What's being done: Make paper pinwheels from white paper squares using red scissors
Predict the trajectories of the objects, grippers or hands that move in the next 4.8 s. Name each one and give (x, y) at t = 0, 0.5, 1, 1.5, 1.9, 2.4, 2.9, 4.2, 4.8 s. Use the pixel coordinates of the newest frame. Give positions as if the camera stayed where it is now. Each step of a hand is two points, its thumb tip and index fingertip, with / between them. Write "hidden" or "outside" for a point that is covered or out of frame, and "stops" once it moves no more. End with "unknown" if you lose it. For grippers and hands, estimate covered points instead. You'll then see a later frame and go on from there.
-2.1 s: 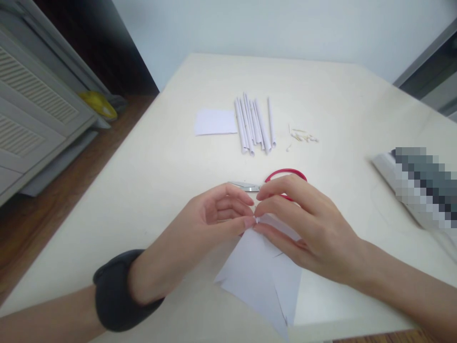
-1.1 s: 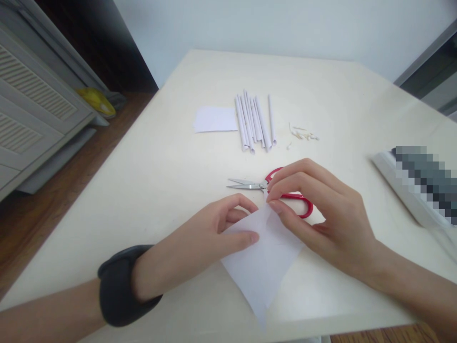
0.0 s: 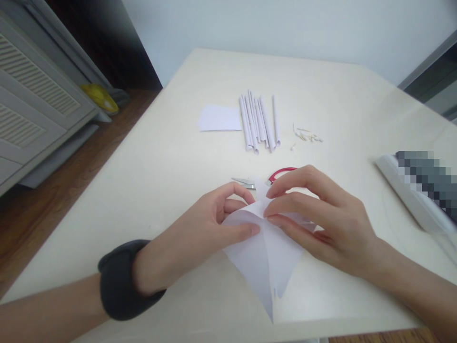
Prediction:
white pinwheel paper with diagonal cuts: (264, 242) (262, 233) (248, 193) (245, 185) (242, 183) (246, 191) (259, 214) stops
left hand: (262, 222)/(257, 204) (263, 220)/(253, 202) (248, 199)/(250, 170) (244, 189)/(250, 162) (241, 185)/(247, 158) (247, 194)/(253, 166) (257, 221)/(266, 191) (264, 216)/(264, 190) (256, 220)/(263, 191)
right hand: (281, 215)/(272, 223) (283, 209)/(273, 212) (280, 197)/(278, 190) (280, 202)/(295, 218) (282, 206)/(292, 214) (296, 180)/(292, 195) (284, 190)/(290, 189) (297, 178)/(292, 193) (297, 172)/(284, 194)

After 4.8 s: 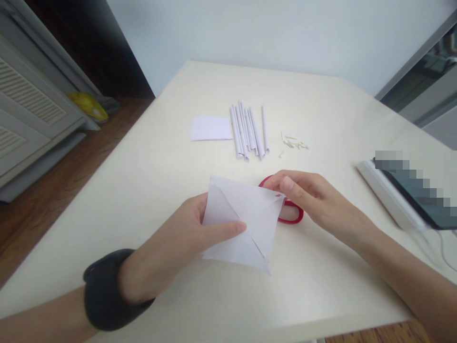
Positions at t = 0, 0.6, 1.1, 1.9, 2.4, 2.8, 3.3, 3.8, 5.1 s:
white pinwheel paper with diagonal cuts: (243, 223) (261, 202) (268, 200) (267, 199) (265, 199) (264, 198) (267, 191) (267, 193) (240, 213)
left hand: (242, 227)/(250, 199) (254, 218)/(257, 220) (245, 222)/(258, 236) (240, 224)/(260, 236) (239, 220)/(257, 242) (245, 218)/(260, 233) (242, 206)/(258, 229) (231, 208)/(252, 227) (233, 213)/(246, 199)
right hand: (276, 182)/(267, 202) (279, 189)/(283, 200) (279, 183)/(276, 192) (279, 184)/(285, 194) (280, 185)/(281, 195) (280, 185)/(282, 196) (282, 178)/(280, 188) (283, 178)/(281, 189) (277, 203)/(276, 190)

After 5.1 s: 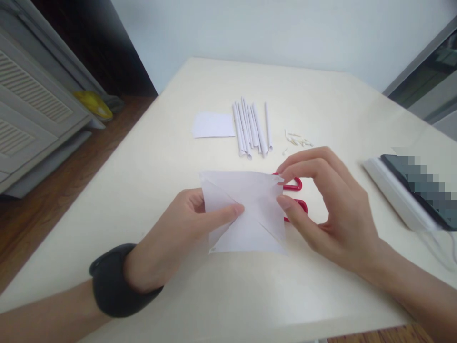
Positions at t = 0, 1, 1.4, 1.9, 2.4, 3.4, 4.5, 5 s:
white pinwheel paper with diagonal cuts: (244, 211) (240, 196) (241, 196) (241, 193) (241, 195) (243, 199) (241, 211) (242, 213)
left hand: (237, 211)/(250, 196) (233, 202)/(244, 189) (237, 207)/(247, 204) (242, 204)/(250, 199) (244, 209)/(250, 192) (243, 216)/(250, 199) (250, 219)/(252, 223) (247, 225)/(258, 213)
right hand: (283, 200)/(282, 187) (260, 236)/(253, 242) (264, 228)/(254, 234) (268, 219)/(269, 224) (264, 216)/(266, 223) (264, 218)/(266, 227) (263, 217)/(257, 217) (260, 217)/(258, 218)

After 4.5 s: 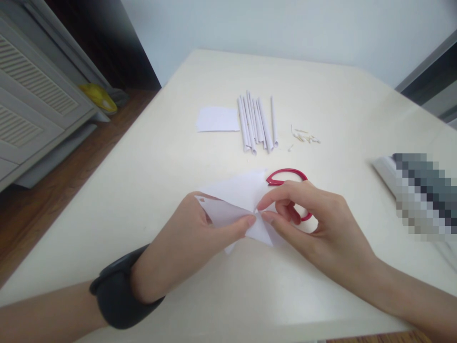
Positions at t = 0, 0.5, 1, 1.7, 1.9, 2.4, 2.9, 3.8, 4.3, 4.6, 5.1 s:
left hand: (255, 216)/(258, 221) (253, 223)/(263, 210) (251, 217)/(256, 220) (255, 209)/(258, 208) (258, 212)/(260, 212) (254, 214)/(255, 212) (253, 216)/(253, 219) (252, 220)/(249, 224) (253, 220)/(256, 214) (254, 222)/(260, 210) (254, 219)/(261, 210)
right hand: (270, 215)/(264, 215) (266, 215)/(265, 216) (304, 176)/(298, 177) (305, 209)/(299, 213) (303, 214)/(300, 219) (274, 215)/(276, 217) (268, 212)/(266, 215) (271, 214)/(269, 219) (272, 213)/(269, 218) (271, 213)/(271, 217) (274, 219)/(272, 222)

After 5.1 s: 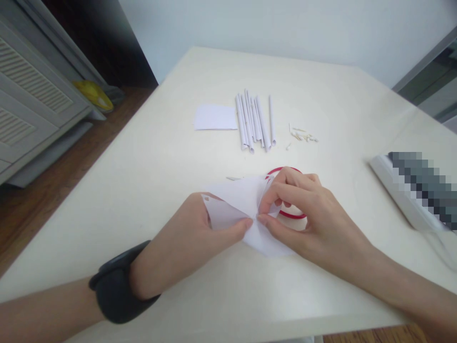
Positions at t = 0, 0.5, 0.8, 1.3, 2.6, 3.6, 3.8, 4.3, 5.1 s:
left hand: (253, 217)/(259, 208) (251, 217)/(256, 215) (251, 218)/(251, 219) (251, 217)/(256, 224) (252, 219)/(248, 229) (251, 217)/(253, 214) (248, 219)/(249, 219) (250, 223)/(253, 218) (247, 220)/(256, 233)
right hand: (272, 216)/(270, 220) (265, 213)/(264, 217) (267, 214)/(264, 218) (266, 215)/(264, 219) (263, 214)/(261, 217) (270, 198)/(270, 180) (276, 191)/(273, 186) (278, 193)/(277, 193) (271, 215)/(262, 229)

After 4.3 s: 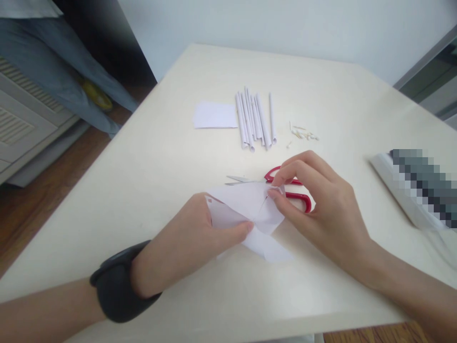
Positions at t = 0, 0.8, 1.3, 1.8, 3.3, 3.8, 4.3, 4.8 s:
left hand: (251, 222)/(254, 217) (248, 219)/(257, 232) (248, 218)/(251, 230) (251, 216)/(258, 209) (253, 219)/(261, 205) (251, 222)/(252, 223) (250, 222)/(258, 227) (254, 219)/(260, 225)
right hand: (280, 191)/(278, 192) (272, 214)/(264, 228) (278, 210)/(261, 225) (274, 210)/(257, 215) (277, 194)/(272, 185) (283, 199)/(275, 197) (269, 216)/(260, 222) (270, 215)/(258, 217)

